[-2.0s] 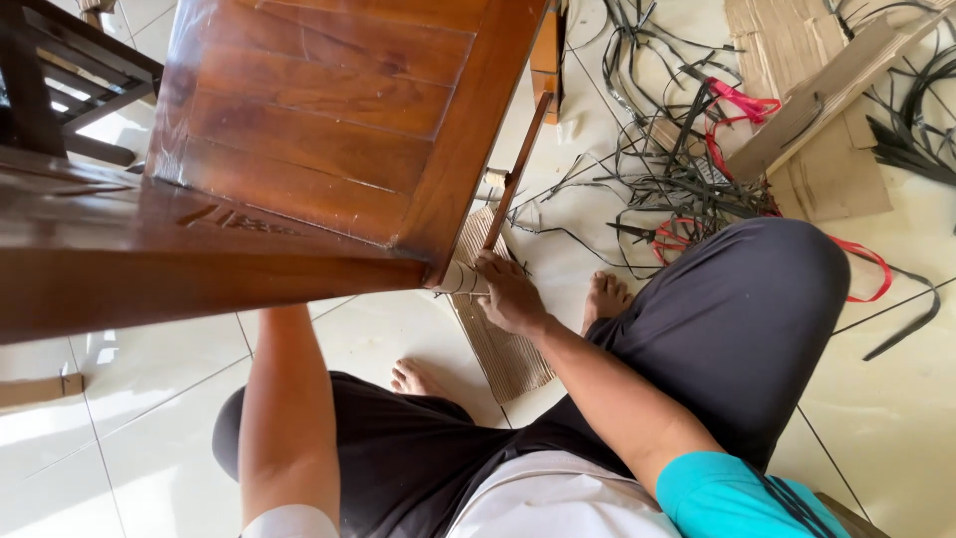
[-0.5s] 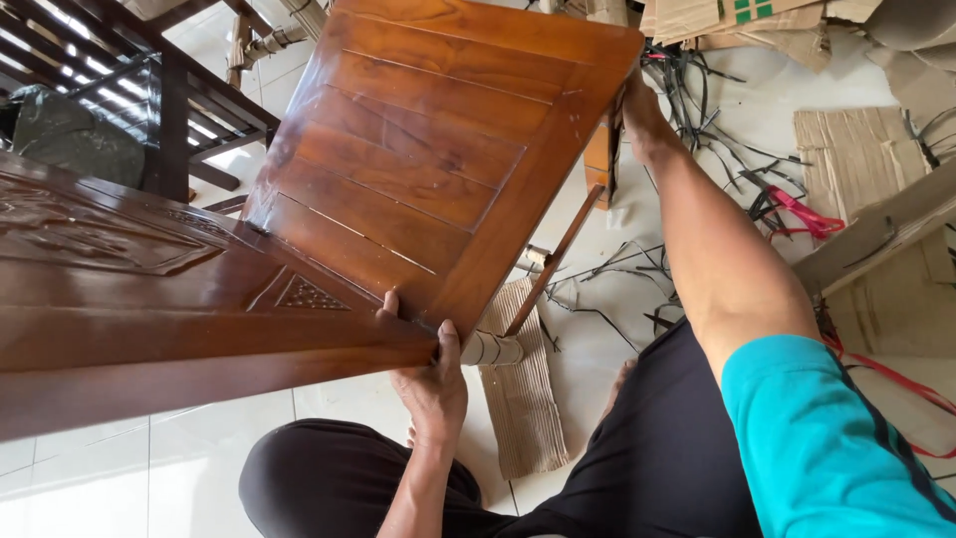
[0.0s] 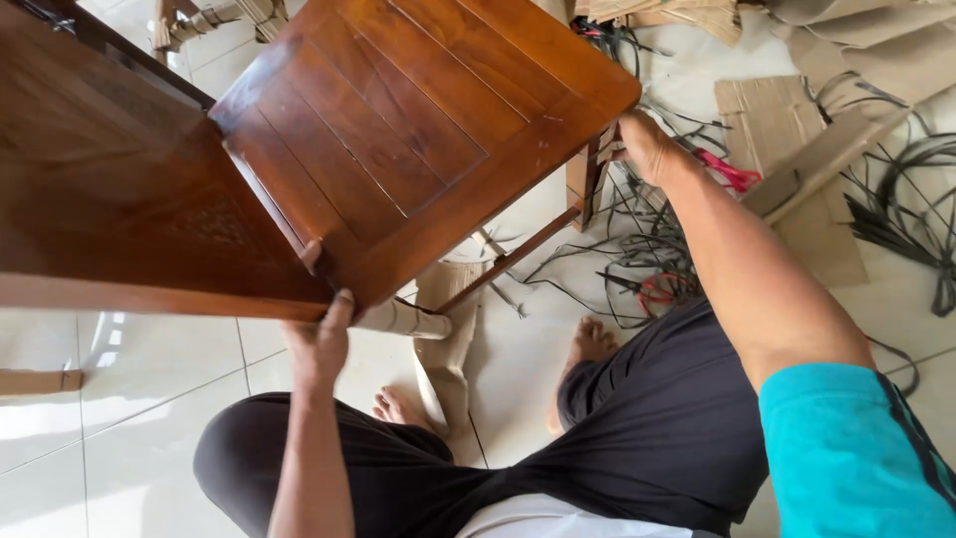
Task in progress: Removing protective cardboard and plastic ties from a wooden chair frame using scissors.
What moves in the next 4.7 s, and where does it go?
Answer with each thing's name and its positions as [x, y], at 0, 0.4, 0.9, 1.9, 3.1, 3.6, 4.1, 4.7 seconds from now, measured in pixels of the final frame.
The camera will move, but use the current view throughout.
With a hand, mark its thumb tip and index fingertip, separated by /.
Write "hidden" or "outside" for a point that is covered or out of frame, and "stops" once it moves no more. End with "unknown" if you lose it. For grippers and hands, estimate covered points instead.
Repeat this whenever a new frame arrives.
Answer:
glossy orange-brown wooden chair: [388, 164] [389, 163] [383, 169] [389, 134] [360, 96] [355, 100] [377, 104] [401, 172]
left hand: [354, 293]/[329, 269] [277, 266]/[261, 244] [221, 252]/[244, 228] [200, 210]/[210, 206] [298, 208]/[286, 206] [284, 208]/[265, 205] [299, 209]/[293, 216] [315, 329]/[301, 321]
right hand: [605, 106]/[594, 115] [582, 168]/[574, 169] [589, 233]/[584, 203] [555, 248]/[589, 209] [513, 71]/[543, 95] [525, 84]/[546, 84] [539, 174]/[573, 171] [560, 201]/[575, 193]

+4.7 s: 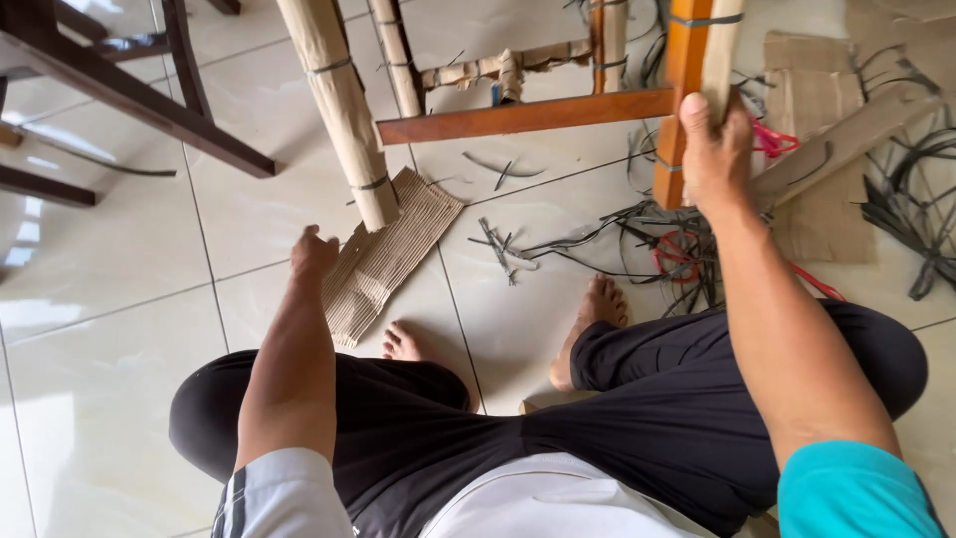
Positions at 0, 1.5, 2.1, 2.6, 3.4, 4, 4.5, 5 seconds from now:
glossy orange-brown wooden chair: [500, 45] outside outside outside outside outside stops
corrugated cardboard strip: [382, 257] [382, 257] [382, 257] [382, 257] [537, 224] [539, 203] [520, 201] [485, 138]
left hand: [334, 235]/[316, 227] [614, 122]/[615, 81] [618, 119]/[580, 103] [618, 120]/[584, 99] [573, 131]/[578, 79] [540, 255]/[549, 199] [508, 202]/[511, 197] [507, 122]/[517, 81]
right hand: [692, 99]/[690, 101] [684, 140]/[700, 119] [708, 179]/[710, 152] [668, 198]/[673, 181] [613, 254]/[643, 238] [626, 222]/[624, 224] [693, 203]/[701, 190] [586, 157]/[582, 66]

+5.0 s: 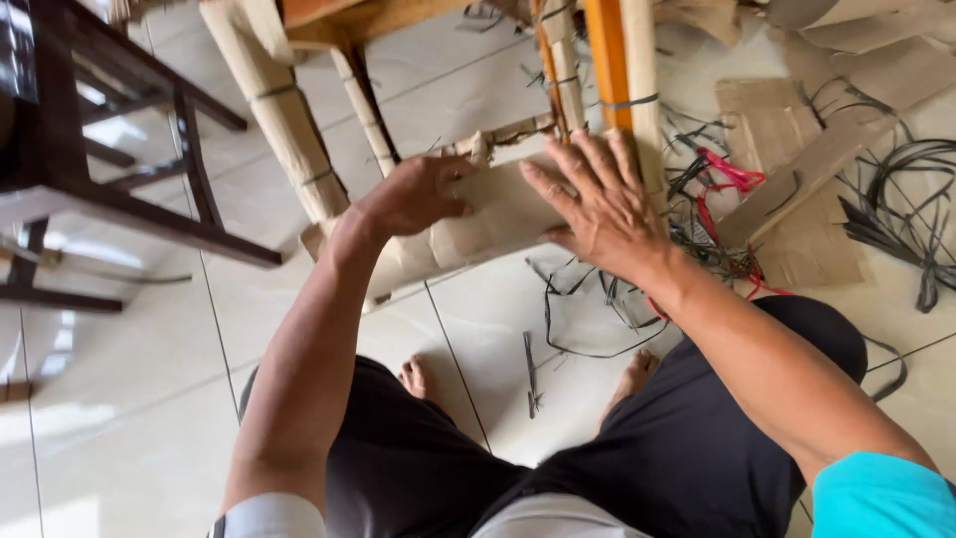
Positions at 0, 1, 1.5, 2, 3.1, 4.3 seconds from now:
corrugated cardboard strip: [463, 221] [469, 206] [446, 177] [485, 146] [491, 181] [487, 215]
left hand: [474, 212]/[479, 178] [452, 238]/[450, 178] [439, 173]/[402, 94] [391, 120]/[408, 117] [430, 254]/[451, 258] [550, 158]/[538, 168]
right hand: [547, 233]/[528, 163] [541, 202]/[521, 159] [559, 211]/[565, 175] [564, 230]/[564, 221] [607, 156]/[665, 96] [595, 176]/[636, 112]

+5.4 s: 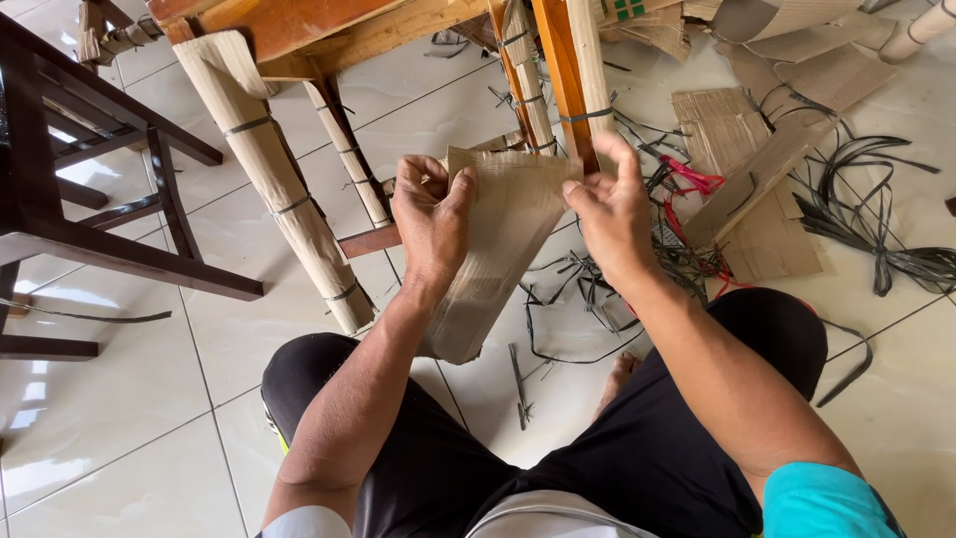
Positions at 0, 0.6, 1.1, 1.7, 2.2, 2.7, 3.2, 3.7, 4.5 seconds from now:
corrugated cardboard strip: [490, 247] [476, 285] [489, 266] [489, 271] [474, 288] [474, 304] [471, 202] [464, 202] [453, 220]
left hand: [468, 172]/[450, 184] [461, 194]/[439, 164] [496, 241]/[506, 185] [508, 228]/[484, 237] [499, 235]/[496, 214] [498, 212]/[486, 195] [502, 238]/[472, 163] [500, 241]/[463, 161] [501, 233]/[466, 176]
right hand: [564, 180]/[580, 147] [499, 245]/[503, 206] [518, 233]/[522, 222] [527, 215]/[520, 176] [516, 236]/[516, 203] [539, 220]/[539, 226] [594, 171]/[591, 182] [574, 187]/[583, 153] [564, 216]/[571, 164]

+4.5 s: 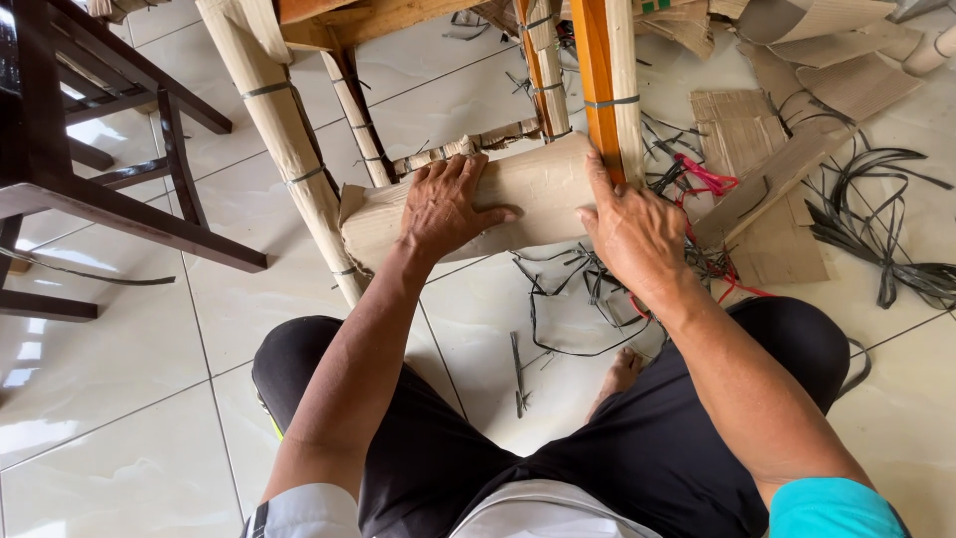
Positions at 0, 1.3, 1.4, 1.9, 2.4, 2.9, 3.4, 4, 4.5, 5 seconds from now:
corrugated cardboard strip: [471, 202] [481, 202] [479, 200] [475, 200] [477, 197] [485, 194] [491, 188] [486, 181] [491, 187] [481, 195]
left hand: [518, 219]/[486, 159] [518, 205]/[520, 164] [515, 206]/[522, 166] [524, 203]/[524, 173] [488, 206]/[496, 165] [399, 231]/[394, 210] [397, 210]/[403, 180] [539, 217]/[520, 147] [566, 201]/[558, 140] [555, 199]/[536, 174]
right hand: [585, 206]/[596, 153] [546, 229]/[552, 177] [535, 257]/[572, 205] [568, 150]/[568, 172] [564, 149]/[574, 153] [569, 147]/[579, 158] [584, 131]/[592, 141] [591, 130]/[584, 144] [581, 144]/[574, 151] [573, 145]/[582, 143]

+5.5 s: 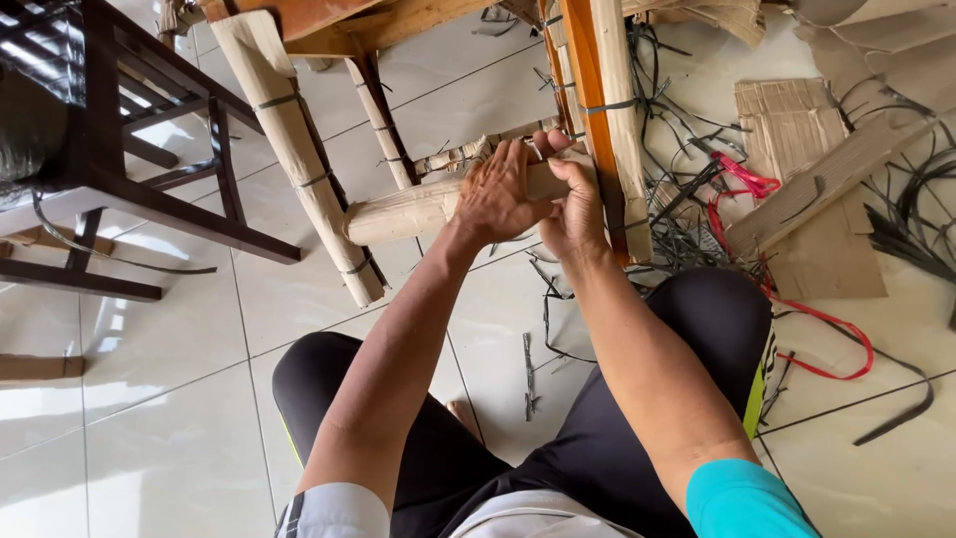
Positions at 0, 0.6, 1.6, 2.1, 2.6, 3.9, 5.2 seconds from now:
long black plastic tie: [545, 323] [545, 323] [545, 323] [545, 323] [545, 323] [545, 323] [509, 225]
left hand: [546, 202]/[531, 165] [429, 223]/[414, 199] [481, 207]/[479, 179] [473, 210]/[470, 181] [418, 228]/[413, 200] [528, 183]/[518, 157] [557, 142]/[537, 173]
right hand: [556, 156]/[558, 129] [560, 159]/[563, 130] [572, 147]/[570, 133] [565, 145]/[566, 137] [564, 147]/[563, 143] [510, 285]/[498, 274] [519, 216]/[520, 197]

